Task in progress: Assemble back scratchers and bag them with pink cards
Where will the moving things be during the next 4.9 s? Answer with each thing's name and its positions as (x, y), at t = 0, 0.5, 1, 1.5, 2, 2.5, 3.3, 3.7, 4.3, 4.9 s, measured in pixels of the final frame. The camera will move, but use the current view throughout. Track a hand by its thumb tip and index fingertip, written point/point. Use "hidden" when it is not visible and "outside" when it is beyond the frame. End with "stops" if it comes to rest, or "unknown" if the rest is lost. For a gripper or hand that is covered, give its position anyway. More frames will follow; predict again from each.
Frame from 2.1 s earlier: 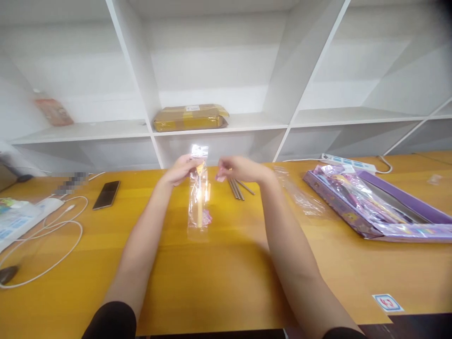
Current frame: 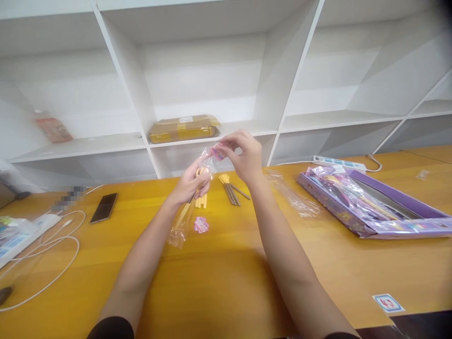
pink card: (218, 152) (231, 139) (216, 160) (213, 154) (215, 146) (218, 145) (219, 149) (217, 154) (212, 154) (206, 153)
left hand: (213, 174)/(213, 155) (212, 171)/(214, 154) (208, 167)/(210, 157) (208, 166)/(210, 154) (210, 169)/(213, 152) (211, 169)/(212, 150) (213, 172)/(216, 153) (216, 173)/(217, 158) (213, 168)/(216, 158) (209, 165)/(211, 158)
right hand: (219, 144)/(219, 144) (233, 135)/(233, 123) (214, 156)/(214, 159) (212, 153)/(211, 158) (222, 144)/(216, 141) (222, 145)/(217, 136) (225, 145)/(220, 136) (220, 148)/(219, 146) (219, 147)/(215, 148) (221, 146)/(215, 152)

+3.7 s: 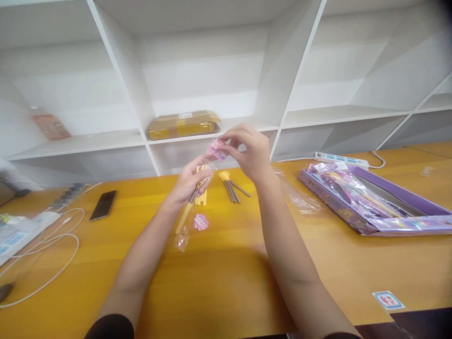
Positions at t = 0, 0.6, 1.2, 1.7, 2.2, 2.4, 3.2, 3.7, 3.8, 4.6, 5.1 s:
clear plastic bag with back scratcher: (192, 198) (189, 199) (182, 199) (187, 198) (187, 198) (185, 199) (198, 196) (204, 197) (203, 197) (202, 194) (197, 190)
pink card: (216, 150) (211, 150) (205, 149) (207, 152) (203, 151) (201, 151) (203, 151) (205, 152) (205, 151) (206, 150) (194, 146)
left hand: (215, 170)/(216, 154) (212, 165)/(215, 154) (207, 162)/(210, 155) (209, 163)/(211, 158) (207, 160)/(206, 159) (205, 161)/(205, 159) (208, 163)/(208, 159) (212, 164)/(211, 156) (212, 164)/(212, 157) (208, 164)/(209, 156) (198, 157)/(197, 149)
right hand: (219, 144)/(218, 142) (218, 143)/(214, 144) (220, 142)/(214, 148) (216, 142)/(217, 136) (209, 148)/(210, 153) (207, 152)/(207, 155) (208, 152)/(210, 156) (202, 145)/(212, 155) (201, 146)/(213, 155) (206, 151)/(212, 144) (212, 153)/(208, 144)

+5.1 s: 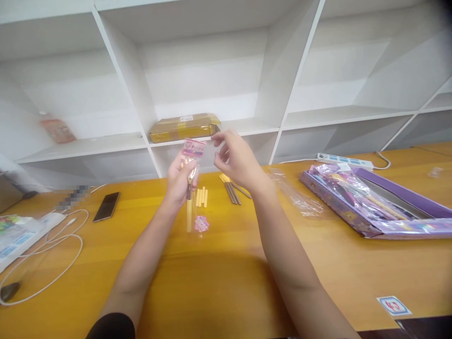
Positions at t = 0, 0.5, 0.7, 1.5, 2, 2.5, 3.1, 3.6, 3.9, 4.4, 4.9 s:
clear plastic bag with back scratcher: (190, 192) (181, 177) (226, 142) (352, 193) (340, 196) stops
pink card: (194, 149) (159, 146) (208, 126) hidden hidden hidden hidden hidden hidden hidden hidden
yellow handle grip: (197, 198) (197, 198) (197, 198) (197, 198) (197, 198) (197, 198) (199, 197) (193, 189) (191, 186) (193, 186) (196, 188)
telescopic metal rod with yellow claw: (232, 190) (232, 190) (232, 190) (232, 190) (232, 190) (232, 190) (235, 189) (238, 187) (244, 182) (226, 174) (221, 178)
left hand: (198, 160)/(197, 152) (165, 150)/(164, 142) (159, 153)/(163, 144) (172, 181)/(172, 180) (174, 183)/(175, 182) (191, 188)/(191, 185) (200, 196)/(199, 188) (194, 193)/(195, 187) (191, 189)/(193, 185) (198, 186)/(197, 184) (201, 187)/(201, 186)
right hand: (211, 155)/(207, 147) (189, 191)/(194, 192) (235, 158)/(233, 156) (345, 188)/(363, 190) (269, 158)/(271, 159) (237, 176)/(237, 181) (231, 179)/(235, 185) (237, 175)/(237, 182) (243, 168)/(243, 174) (234, 166)/(237, 170) (230, 173)/(231, 175)

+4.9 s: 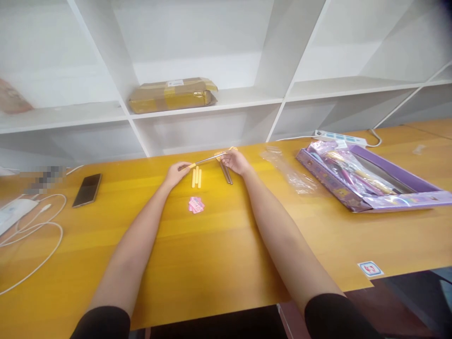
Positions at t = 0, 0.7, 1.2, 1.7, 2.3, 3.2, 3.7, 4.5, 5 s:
yellow handle grip: (188, 168) (188, 167) (187, 168) (186, 167) (180, 149) (171, 137) (174, 138) (169, 132) (141, 115)
telescopic metal rod with yellow claw: (216, 156) (216, 157) (216, 158) (215, 157) (221, 146) (225, 110) (229, 110) (233, 105) (215, 102)
left hand: (193, 167)/(192, 166) (193, 167)/(192, 166) (193, 168)/(192, 166) (192, 167)/(191, 166) (185, 150)/(184, 147) (182, 135)/(183, 132) (182, 135)/(184, 132) (180, 130)/(179, 127) (146, 108)/(141, 112)
right hand: (224, 152)/(225, 153) (224, 151)/(226, 153) (223, 152)/(225, 153) (223, 151)/(225, 153) (229, 145)/(231, 143) (246, 91)/(244, 99) (251, 91)/(244, 97) (256, 89)/(247, 96) (239, 93)/(237, 103)

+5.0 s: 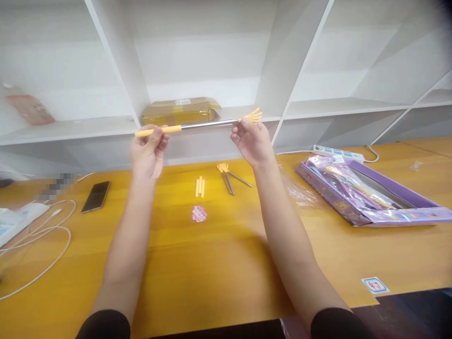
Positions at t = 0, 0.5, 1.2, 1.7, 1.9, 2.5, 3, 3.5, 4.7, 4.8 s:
yellow handle grip: (158, 131) (160, 133) (161, 132) (163, 134) (165, 135) (169, 136) (172, 138) stops
telescopic metal rod with yellow claw: (221, 122) (225, 123) (226, 123) (227, 123) (227, 124) (225, 125) (223, 129) (220, 132) stops
left hand: (162, 126)/(156, 128) (163, 124)/(165, 128) (164, 124)/(164, 126) (168, 127)/(167, 130) (171, 126)/(169, 132) (177, 129)/(169, 134) (179, 133)/(171, 137) stops
right hand: (241, 115)/(239, 122) (248, 111)/(244, 121) (245, 113)/(245, 120) (244, 113)/(245, 122) (245, 114)/(244, 122) (238, 117)/(237, 125) (230, 119)/(231, 129) (225, 124)/(224, 132) (216, 124)/(220, 134) (217, 122)/(220, 134)

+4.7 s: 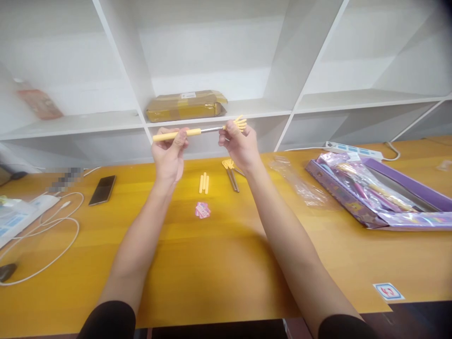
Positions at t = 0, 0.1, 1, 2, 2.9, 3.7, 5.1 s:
yellow handle grip: (177, 135) (176, 134) (106, 133) (124, 141) (160, 165) (190, 166) (133, 171)
telescopic metal rod with yellow claw: (223, 128) (222, 128) (219, 130) (217, 143) (221, 161) (214, 165) (212, 166)
left hand: (186, 130)/(176, 135) (183, 128)/(175, 133) (97, 123)/(99, 131) (117, 133)/(118, 139) (163, 160)/(158, 167) (191, 159)/(192, 163) (118, 162)/(127, 171)
right hand: (222, 118)/(226, 128) (223, 116)/(226, 128) (308, 115)/(311, 128) (287, 136)/(289, 144) (265, 151)/(264, 164) (218, 156)/(213, 164) (281, 157)/(269, 158)

